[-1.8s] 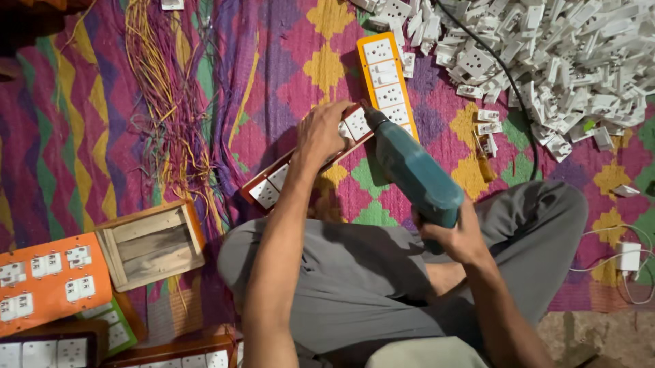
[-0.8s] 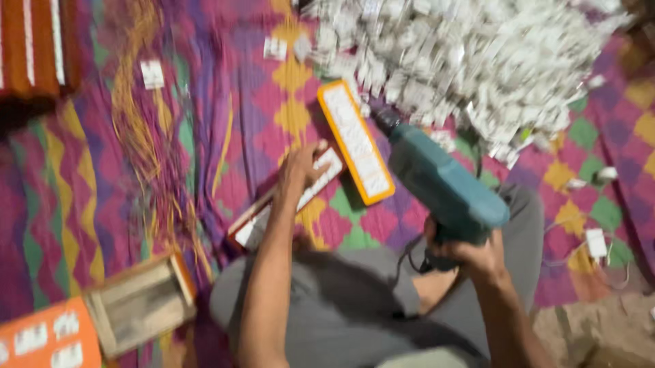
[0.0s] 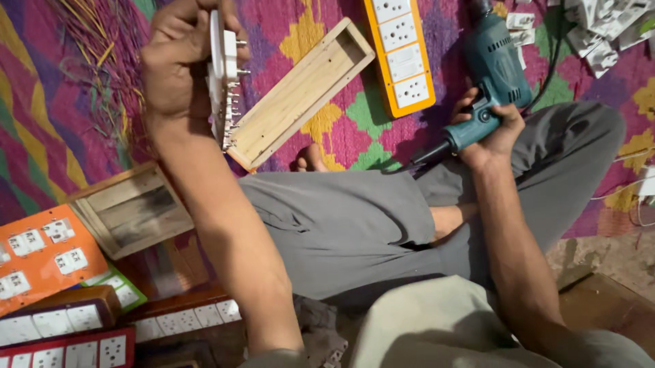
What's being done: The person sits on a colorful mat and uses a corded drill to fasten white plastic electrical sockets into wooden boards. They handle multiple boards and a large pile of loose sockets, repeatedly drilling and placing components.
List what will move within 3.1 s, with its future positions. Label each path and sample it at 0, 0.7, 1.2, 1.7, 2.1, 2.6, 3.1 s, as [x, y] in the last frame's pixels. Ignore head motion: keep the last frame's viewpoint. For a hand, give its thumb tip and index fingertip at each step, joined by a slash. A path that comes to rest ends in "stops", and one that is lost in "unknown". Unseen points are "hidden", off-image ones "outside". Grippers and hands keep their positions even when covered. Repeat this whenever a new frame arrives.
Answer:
teal corded drill: [496, 70] [482, 89] stops
dark red socket panel: [224, 80] [214, 115] [216, 125] [235, 96] [216, 116] [234, 107] [319, 131]
left hand: [199, 12]/[227, 23] [147, 93]/[198, 80] [145, 101]/[186, 95] [218, 16]/[260, 30] [167, 68]/[211, 70] [168, 50]/[240, 75] [326, 89]/[315, 111]
right hand: [499, 107]/[476, 86] [423, 157]/[425, 135] [378, 102]/[375, 85] [373, 94]/[386, 97] unknown

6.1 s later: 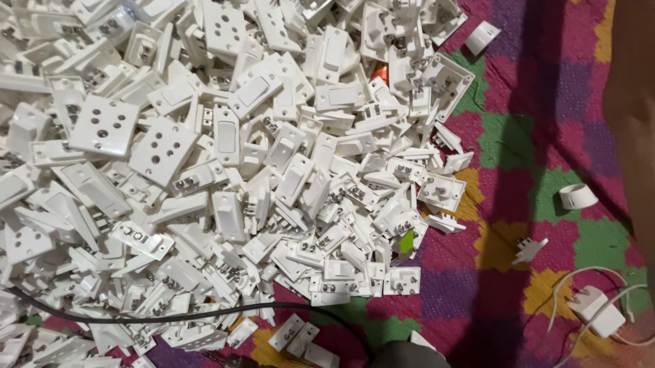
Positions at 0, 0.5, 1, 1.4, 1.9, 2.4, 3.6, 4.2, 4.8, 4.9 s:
left hand: [404, 252]/[404, 256] [400, 250]/[401, 253] [416, 317]/[417, 317] outside outside outside outside outside outside outside

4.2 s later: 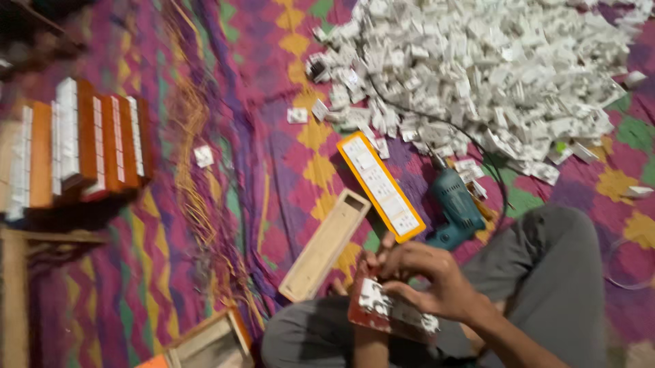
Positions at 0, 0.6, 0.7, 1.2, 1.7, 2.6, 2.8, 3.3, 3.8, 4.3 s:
teal corded drill: [456, 202] [456, 202] [456, 202] [456, 202] [456, 202] [450, 208] [462, 205] [438, 204] [456, 216] [453, 207]
dark red socket panel: [392, 306] [370, 311] [372, 301] [388, 301] [393, 300] [308, 229] [306, 224] [299, 225] [302, 226] [306, 223]
left hand: [365, 265]/[380, 269] [365, 259]/[379, 267] [364, 253]/[377, 263] [343, 268]/[365, 258] [347, 268]/[367, 257] [268, 221]/[269, 217] [267, 221]/[265, 214] [270, 220]/[267, 216] [274, 219]/[269, 215] [279, 216]/[273, 216]
right hand: [384, 288]/[388, 278] [377, 293]/[366, 275] [381, 293]/[367, 273] [380, 285]/[374, 268] [381, 284]/[372, 269] [451, 223]/[456, 224] [461, 217]/[474, 211] [424, 224]/[445, 196] [451, 239]/[449, 231] [459, 261]/[441, 227]

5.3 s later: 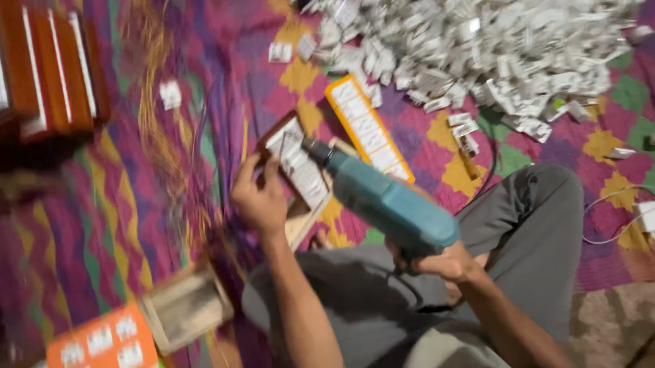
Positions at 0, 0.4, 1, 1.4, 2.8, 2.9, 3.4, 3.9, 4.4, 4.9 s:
teal corded drill: [391, 204] [385, 208] [385, 208] [383, 219] [374, 214] [377, 220] [399, 218] [405, 225] [426, 217] [436, 234]
dark red socket panel: [297, 162] [296, 163] [296, 159] [292, 159] [292, 149] [295, 152] [292, 159] [282, 165] [277, 169] [282, 175]
left hand: [276, 155]/[265, 150] [277, 157]/[266, 150] [279, 155]/[269, 152] [280, 160]/[268, 156] [277, 163]/[273, 159] [281, 162]/[277, 156] [278, 170]/[270, 165] [272, 166]/[259, 159] [267, 172]/[255, 172] [270, 179]/[259, 178]
right hand: [417, 267]/[398, 204] [418, 270]/[393, 187] [418, 269]/[393, 213] [419, 275]/[392, 202] [400, 267]/[383, 199] [397, 267]/[381, 201] [432, 263]/[404, 206] [441, 246]/[411, 226] [440, 251]/[411, 236] [452, 265]/[401, 236]

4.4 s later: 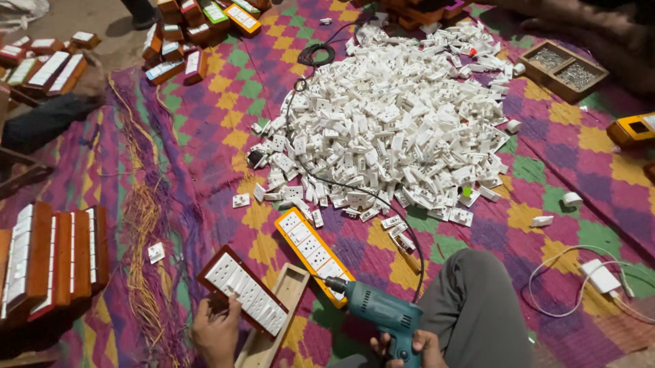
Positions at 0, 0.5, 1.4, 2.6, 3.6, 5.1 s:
teal corded drill: [383, 309] [381, 325] [379, 320] stops
right hand: [417, 344]/[386, 333] [416, 354]/[368, 334] [410, 347]/[367, 328] stops

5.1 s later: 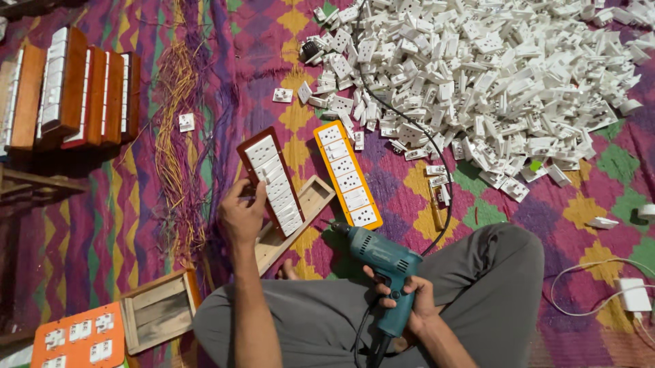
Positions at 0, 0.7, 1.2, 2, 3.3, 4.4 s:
teal corded drill: [385, 258] [368, 241] [334, 230] [333, 238] [344, 243] [353, 259]
dark red socket panel: [272, 183] [280, 180] [281, 178] [283, 177] [285, 174] [289, 179]
left hand: [263, 184]/[253, 182] [265, 183]/[259, 177] [266, 184]/[261, 178] [265, 185]/[260, 182] [271, 191]/[271, 187] [279, 201]/[275, 202]
right hand: [410, 288]/[374, 262] [395, 295]/[363, 260] [353, 291]/[331, 242] [348, 289]/[332, 252] [360, 295]/[350, 246] [373, 315]/[361, 238]

